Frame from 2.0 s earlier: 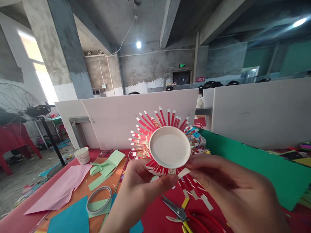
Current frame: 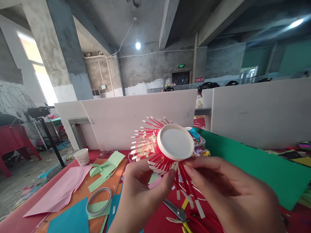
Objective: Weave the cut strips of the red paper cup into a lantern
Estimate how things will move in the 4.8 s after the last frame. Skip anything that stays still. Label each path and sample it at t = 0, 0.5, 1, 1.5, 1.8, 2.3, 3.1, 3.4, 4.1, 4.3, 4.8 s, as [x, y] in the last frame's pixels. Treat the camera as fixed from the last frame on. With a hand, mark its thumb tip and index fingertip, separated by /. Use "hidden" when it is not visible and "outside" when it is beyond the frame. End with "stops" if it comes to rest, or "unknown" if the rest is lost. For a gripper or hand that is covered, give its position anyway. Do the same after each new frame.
red paper cup cut into strips: [170, 148] [166, 145] [169, 143] [170, 144] [170, 144] [168, 145] [164, 145] [167, 146] [165, 147] [163, 150] [162, 149]
left hand: [175, 169]/[177, 176] [176, 166]/[181, 166] [181, 178]/[185, 169] [178, 174]/[179, 175] [176, 169]/[177, 172] [178, 167]/[178, 170] [179, 165]/[184, 168] [182, 176]/[181, 172] [178, 166]/[176, 163] [181, 164]/[173, 166] [180, 166]/[177, 166]
right hand: [189, 168]/[185, 166] [188, 177]/[184, 179] [186, 171]/[187, 174] [182, 177]/[189, 168] [187, 175]/[192, 165] [190, 177]/[187, 178] [186, 172]/[184, 175] [186, 171]/[189, 175] [191, 173]/[186, 172] [192, 179]/[188, 179] [190, 178]/[188, 182]

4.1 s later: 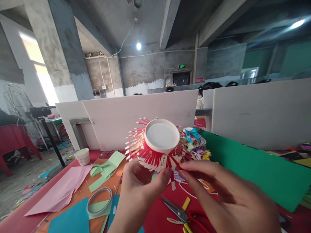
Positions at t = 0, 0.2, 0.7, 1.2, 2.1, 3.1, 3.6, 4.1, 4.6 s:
red paper cup cut into strips: [161, 145] [158, 148] [157, 147] [161, 142] [167, 142] [168, 144] [161, 149] [160, 145] [164, 145]
left hand: [172, 164]/[170, 160] [175, 162]/[168, 164] [174, 163]/[172, 163] [177, 171]/[178, 167] [167, 161]/[165, 168] [173, 161]/[173, 165] [174, 157]/[170, 156] [174, 159]/[174, 163] [173, 164]/[171, 166]
right hand: [184, 170]/[179, 169] [185, 176]/[181, 175] [183, 175]/[180, 178] [179, 167]/[179, 165] [182, 163]/[189, 150] [175, 162]/[186, 146] [179, 170]/[192, 144] [180, 167]/[178, 171] [175, 166]/[185, 164]

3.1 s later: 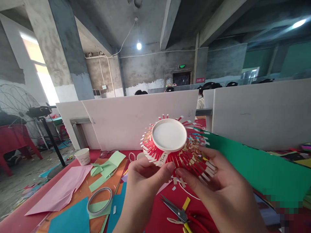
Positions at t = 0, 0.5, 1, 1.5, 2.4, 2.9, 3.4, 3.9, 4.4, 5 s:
red paper cup cut into strips: [171, 144] [164, 149] [163, 145] [167, 145] [170, 142] [167, 142] [163, 145] stops
left hand: [176, 161]/[177, 165] [177, 157]/[173, 156] [177, 159]/[177, 164] [177, 164]/[174, 166] [180, 172]/[182, 164] [171, 166]/[171, 163] [176, 162]/[176, 161] [176, 165]/[177, 168] [177, 175]/[174, 168] [175, 175]/[173, 166]
right hand: [178, 163]/[189, 146] [182, 170]/[196, 144] [183, 167]/[181, 171] [178, 166]/[189, 164] [183, 164]/[189, 159] [189, 164]/[192, 163] [181, 174]/[183, 177] [183, 172]/[184, 178] [181, 169]/[189, 171] [184, 164]/[185, 165]

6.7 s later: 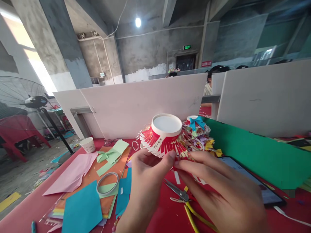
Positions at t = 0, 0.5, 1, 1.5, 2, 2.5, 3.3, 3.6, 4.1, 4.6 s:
red paper cup cut into strips: [166, 135] [178, 139] [211, 151] [209, 161] [214, 154] [202, 150] [203, 148] [192, 147] [193, 149] [191, 150]
left hand: [176, 150]/[177, 146] [197, 163]/[197, 160] [233, 204]/[240, 185] [219, 215]/[241, 232] [215, 206]/[210, 202] [218, 193]/[220, 192] [210, 183]/[214, 182] [201, 175]/[204, 171] [216, 175]/[221, 178] [217, 172]/[223, 176]
right hand: [183, 169]/[178, 167] [201, 170]/[206, 175] [224, 197]/[247, 197] [224, 204]/[228, 205] [218, 200]/[219, 194] [213, 189]/[218, 185] [210, 186]/[212, 177] [215, 184]/[225, 185] [218, 187]/[221, 193] [220, 185]/[220, 191]

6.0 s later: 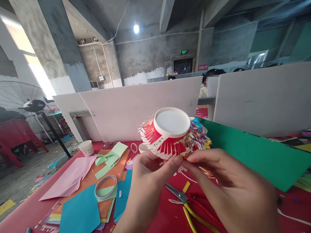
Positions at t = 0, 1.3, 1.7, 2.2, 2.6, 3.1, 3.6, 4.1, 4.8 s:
left hand: [182, 153]/[184, 154] [181, 151]/[182, 149] [181, 152]/[183, 151] [188, 156]/[184, 158] [181, 153]/[180, 158] [183, 153]/[184, 150] [182, 154]/[184, 157] [177, 152]/[178, 151] [183, 152]/[184, 146]
right hand: [190, 161]/[191, 164] [186, 163]/[185, 165] [188, 161]/[184, 163] [192, 157]/[198, 155] [188, 159]/[186, 158] [188, 161]/[193, 159] [184, 165]/[192, 165] [192, 158]/[192, 159] [192, 166]/[188, 166]

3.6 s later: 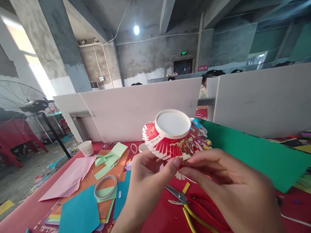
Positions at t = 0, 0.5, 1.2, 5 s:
red paper cup cut into strips: [173, 133] [168, 133] [165, 136] [140, 131]
left hand: [180, 155]/[182, 158] [175, 153]/[176, 152] [181, 153]/[182, 147] [164, 154]/[157, 143]
right hand: [182, 165]/[190, 166] [190, 159]/[190, 160] [190, 167]/[186, 167] [192, 148]/[187, 153]

